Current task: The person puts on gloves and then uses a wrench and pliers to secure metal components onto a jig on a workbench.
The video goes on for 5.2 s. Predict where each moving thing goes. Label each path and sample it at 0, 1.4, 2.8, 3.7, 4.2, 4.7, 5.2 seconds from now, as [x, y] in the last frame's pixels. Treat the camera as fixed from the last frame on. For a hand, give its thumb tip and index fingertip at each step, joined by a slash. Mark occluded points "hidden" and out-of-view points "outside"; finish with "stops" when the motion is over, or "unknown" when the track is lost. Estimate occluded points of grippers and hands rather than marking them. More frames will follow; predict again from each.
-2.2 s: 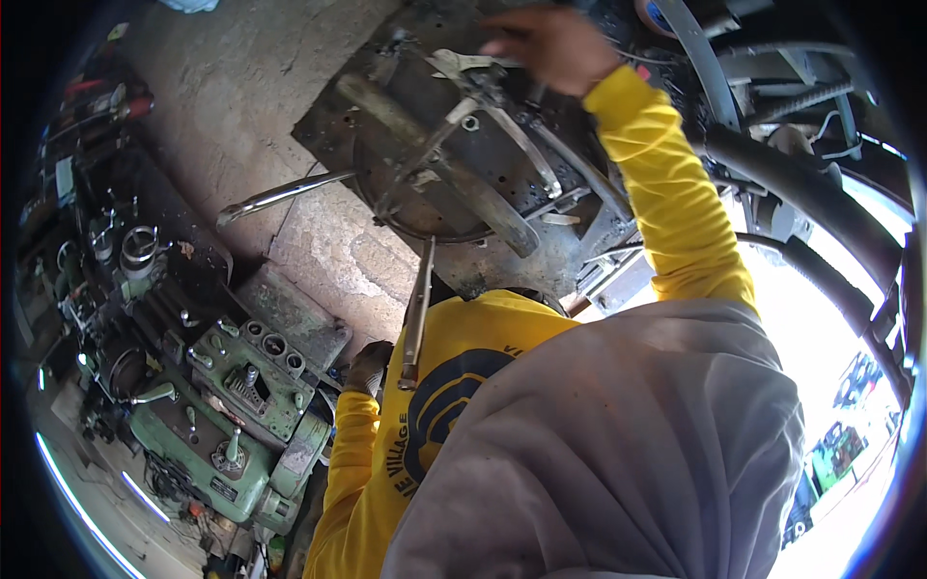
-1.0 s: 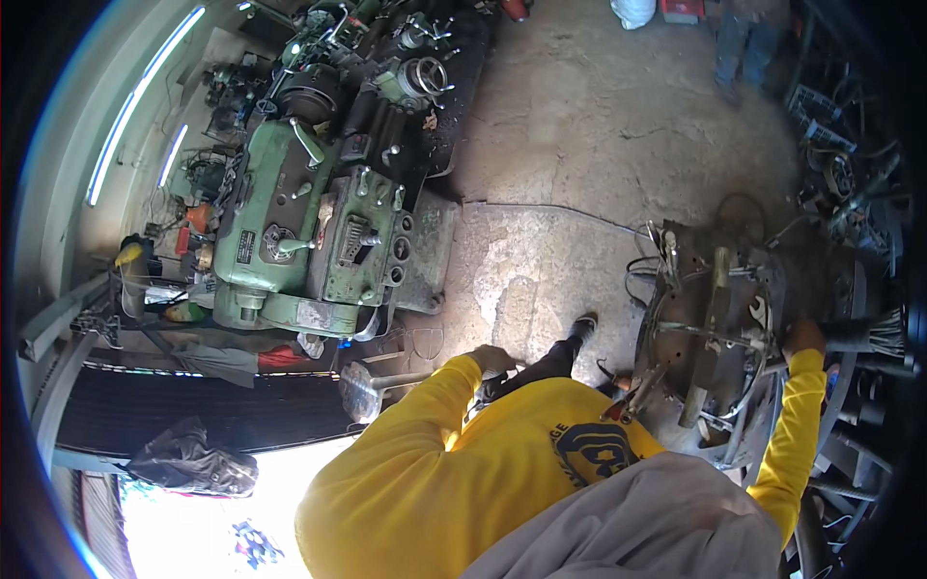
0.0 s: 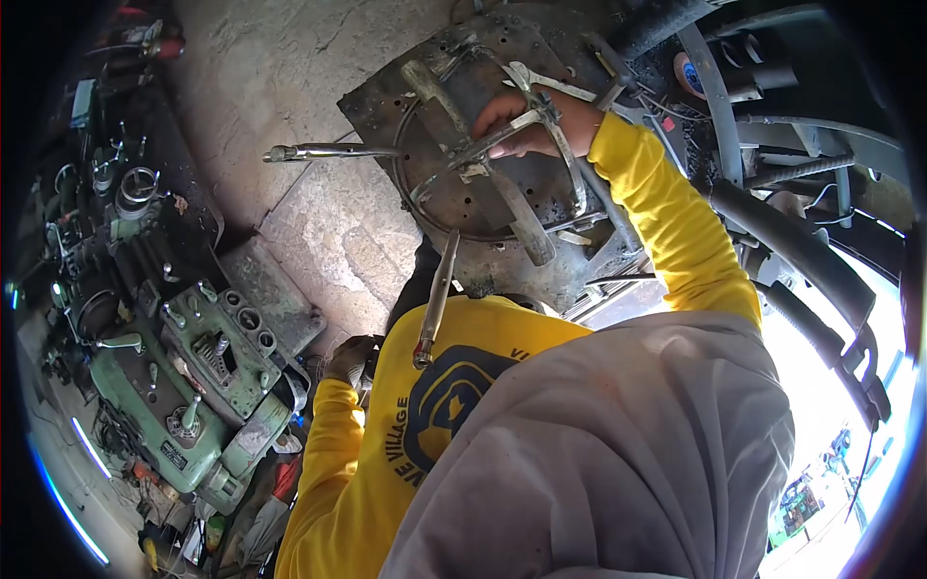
right hand: [489, 154]/[476, 142] [479, 159]/[463, 142] [492, 156]/[476, 132] [481, 169]/[468, 144] stops

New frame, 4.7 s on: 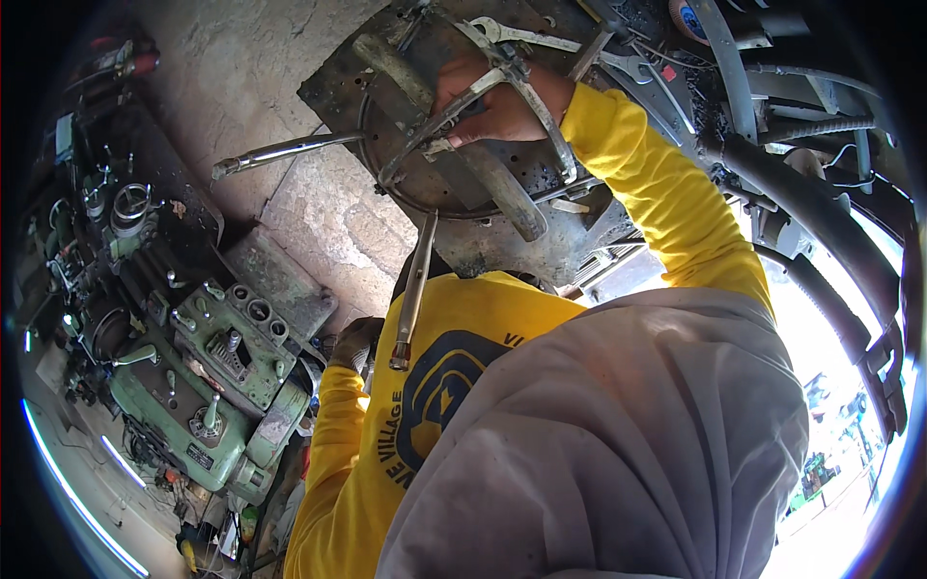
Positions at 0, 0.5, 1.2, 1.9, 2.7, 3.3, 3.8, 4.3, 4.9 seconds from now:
left hand: [376, 323]/[382, 324] [373, 321]/[378, 323] [368, 318]/[372, 322] [372, 319]/[379, 328] [358, 325]/[366, 327] [372, 319]/[379, 323] stops

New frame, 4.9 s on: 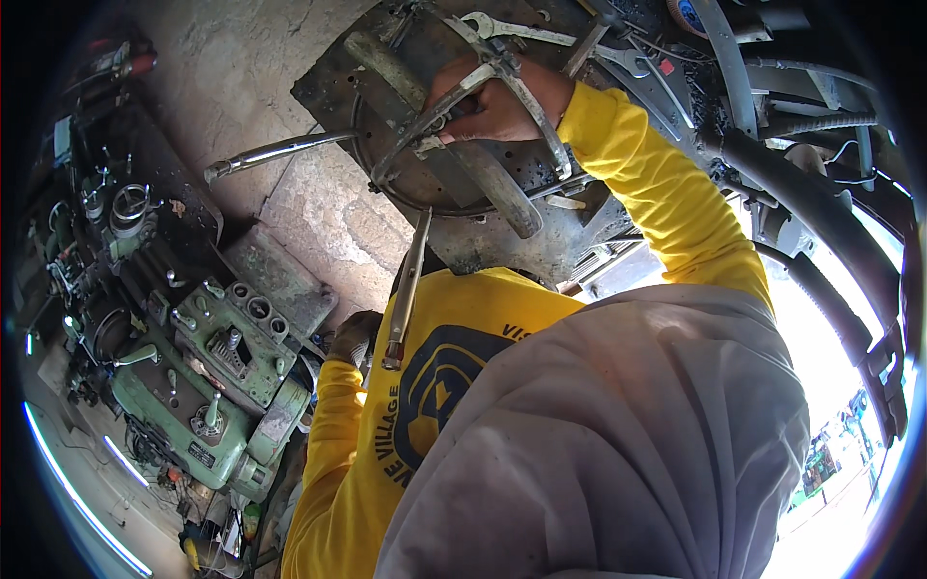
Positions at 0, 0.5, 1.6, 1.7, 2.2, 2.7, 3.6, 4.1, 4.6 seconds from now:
right hand: [441, 139]/[428, 122] [442, 138]/[430, 116] [451, 121]/[427, 83] [448, 132]/[424, 98] [475, 98]/[456, 69] [440, 132]/[431, 107] [566, 14]/[578, 16] [485, 94]/[469, 78] [450, 111]/[446, 93]

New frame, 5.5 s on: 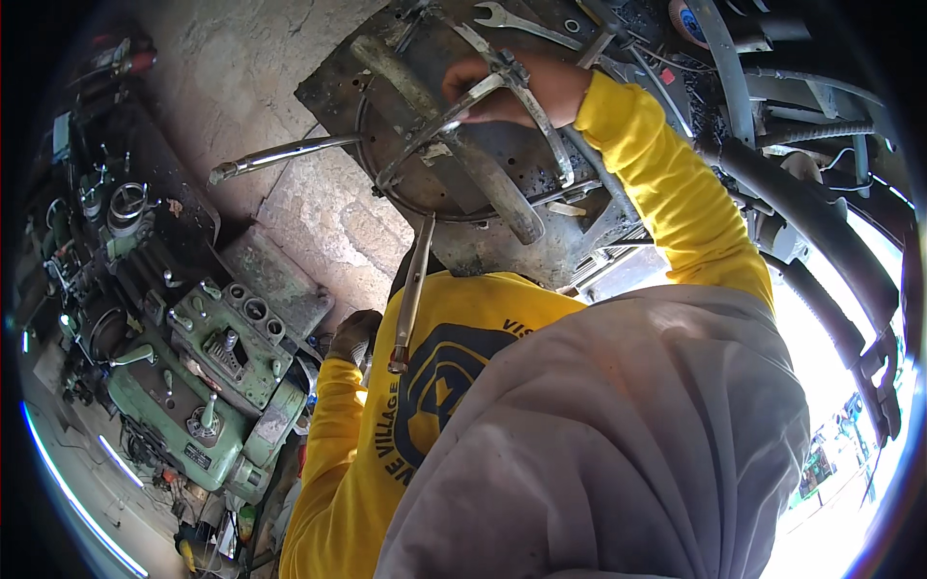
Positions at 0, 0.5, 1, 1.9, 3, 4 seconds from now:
right hand: [458, 123]/[457, 105] [445, 112]/[439, 89] [450, 134]/[434, 117] [445, 141]/[431, 119] [448, 143]/[437, 115] [450, 141]/[433, 122]

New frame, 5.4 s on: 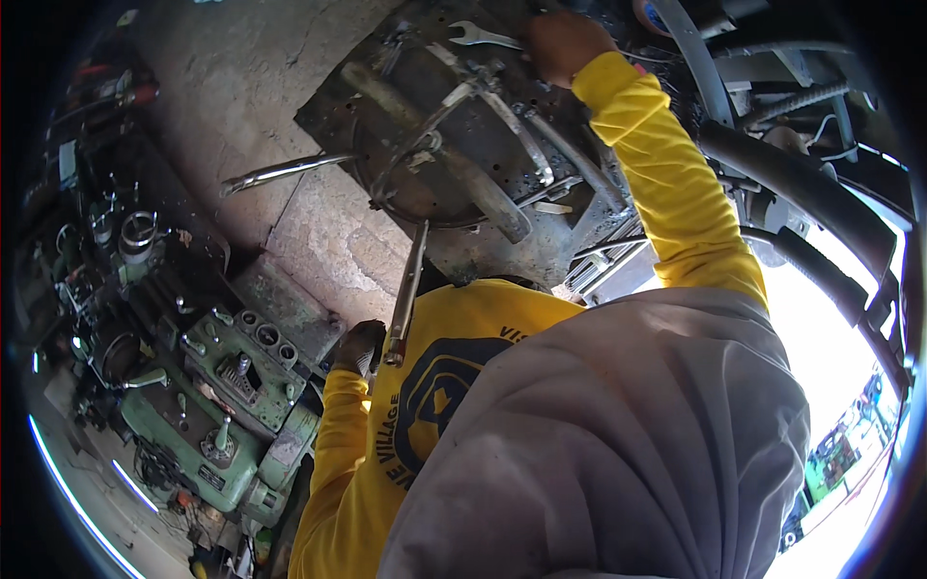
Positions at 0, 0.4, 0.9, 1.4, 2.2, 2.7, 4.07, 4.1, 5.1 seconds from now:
large silver open-end wrench: [500, 39] [510, 28] [576, 12] [497, 102] [487, 130] [485, 77] [475, 92] [474, 90] [493, 90]
right hand: [540, 55]/[548, 47] [549, 40]/[542, 29] outside [521, 91]/[515, 79] [525, 123]/[512, 113] [520, 56]/[522, 47] [515, 70]/[514, 63] [506, 67]/[507, 59] [528, 74]/[531, 66]

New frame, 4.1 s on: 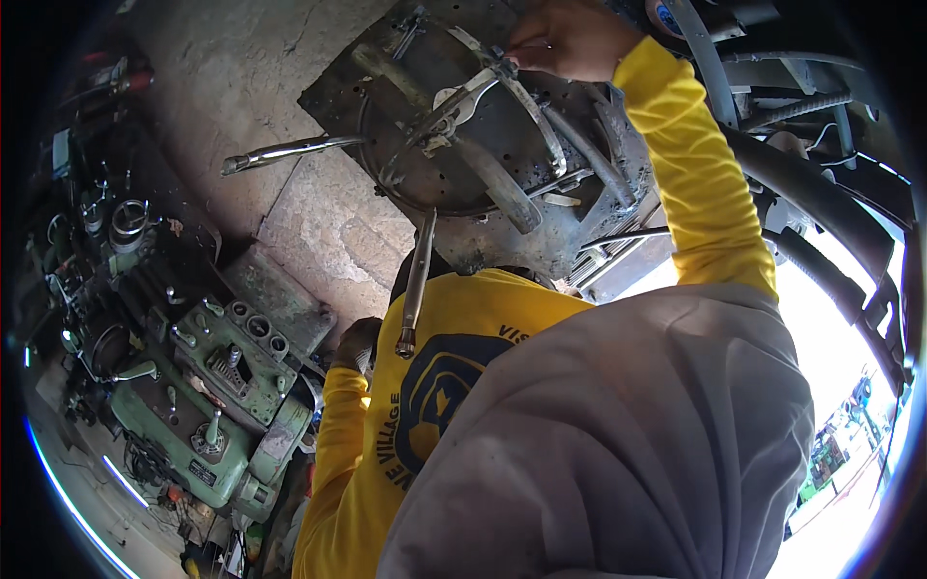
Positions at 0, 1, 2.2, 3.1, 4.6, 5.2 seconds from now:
large silver open-end wrench: [488, 78] [508, 79] [498, 109] [467, 62] [509, 72] [470, 62]
left hand: [380, 329]/[382, 330] [380, 325]/[382, 328] [383, 328]/[385, 334] [397, 340]/[390, 330] [385, 323]/[388, 320] [388, 329]/[390, 327]
right hand: [522, 56]/[522, 49] [543, 65]/[545, 57] [529, 92]/[545, 88] [483, 29]/[482, 24] [534, 60]/[544, 48] [487, 35]/[494, 23]

